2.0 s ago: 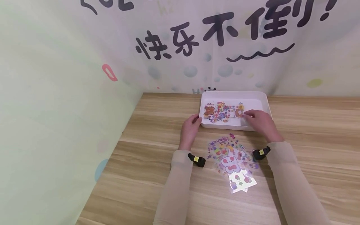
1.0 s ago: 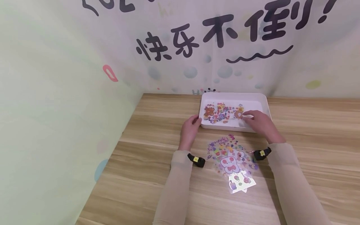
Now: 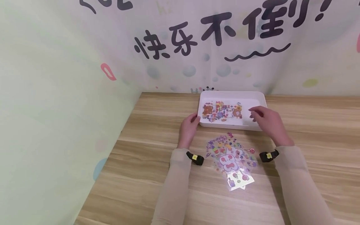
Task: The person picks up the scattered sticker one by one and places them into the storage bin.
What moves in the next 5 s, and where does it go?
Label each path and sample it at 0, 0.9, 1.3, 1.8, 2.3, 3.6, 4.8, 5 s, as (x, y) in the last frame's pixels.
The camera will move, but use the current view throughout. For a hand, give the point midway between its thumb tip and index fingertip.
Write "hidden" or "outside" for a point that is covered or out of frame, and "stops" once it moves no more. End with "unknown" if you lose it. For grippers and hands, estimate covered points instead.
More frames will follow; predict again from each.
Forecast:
right hand: (249, 112) (255, 127) (256, 137) (247, 148) (243, 163) (244, 170) stops

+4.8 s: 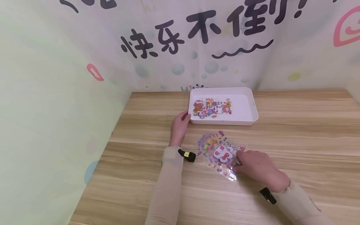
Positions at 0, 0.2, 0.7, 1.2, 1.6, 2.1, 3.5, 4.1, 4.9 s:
clear rabbit sticker sheet: (222, 154) (221, 153) (222, 152) (225, 148) (227, 148) (229, 147) (238, 137) (240, 131) (237, 126)
right hand: (236, 168) (234, 167) (233, 157) (237, 150) (242, 147) (244, 143) (255, 129) (259, 127) (257, 120)

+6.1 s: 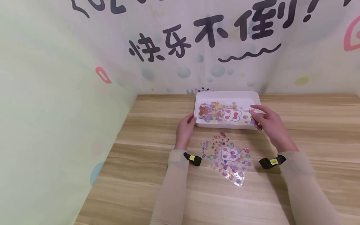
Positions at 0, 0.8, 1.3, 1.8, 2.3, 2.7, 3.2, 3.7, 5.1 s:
clear rabbit sticker sheet: (231, 115) (230, 107) (229, 106) (226, 112) (225, 115) (223, 113) (224, 111) (222, 111) (220, 112)
right hand: (251, 109) (250, 103) (248, 102) (244, 104) (241, 107) (239, 108) (239, 108) (238, 110) (238, 112)

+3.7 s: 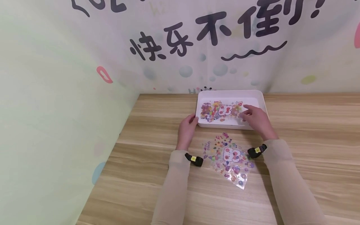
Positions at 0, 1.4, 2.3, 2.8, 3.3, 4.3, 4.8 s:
right hand: (241, 110) (241, 112) (242, 107) (243, 115) (249, 123) (247, 147) (247, 157)

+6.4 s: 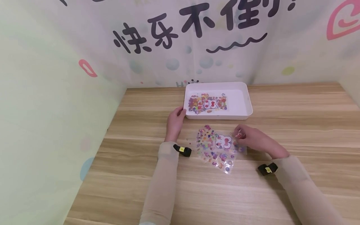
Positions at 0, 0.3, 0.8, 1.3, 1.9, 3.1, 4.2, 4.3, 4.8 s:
clear rabbit sticker sheet: (223, 142) (221, 142) (233, 137) (240, 137) (246, 130) (264, 125) (273, 112) (269, 113) (260, 114)
right hand: (235, 138) (236, 137) (248, 133) (254, 130) (260, 121) (283, 115) (296, 111) (291, 111) (279, 110)

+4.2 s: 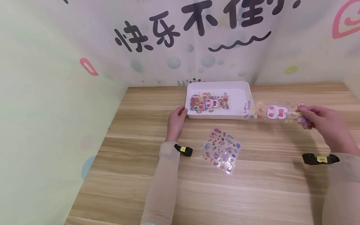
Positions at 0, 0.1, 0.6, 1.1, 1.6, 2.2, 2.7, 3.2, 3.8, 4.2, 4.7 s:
clear rabbit sticker sheet: (276, 112) (272, 113) (262, 114) (250, 109) (233, 101) (218, 97) (215, 96) (213, 96) (212, 100) (211, 103) (211, 104)
right hand: (300, 111) (295, 111) (282, 110) (267, 102) (250, 96) (235, 94) (230, 93) (228, 92) (226, 95) stops

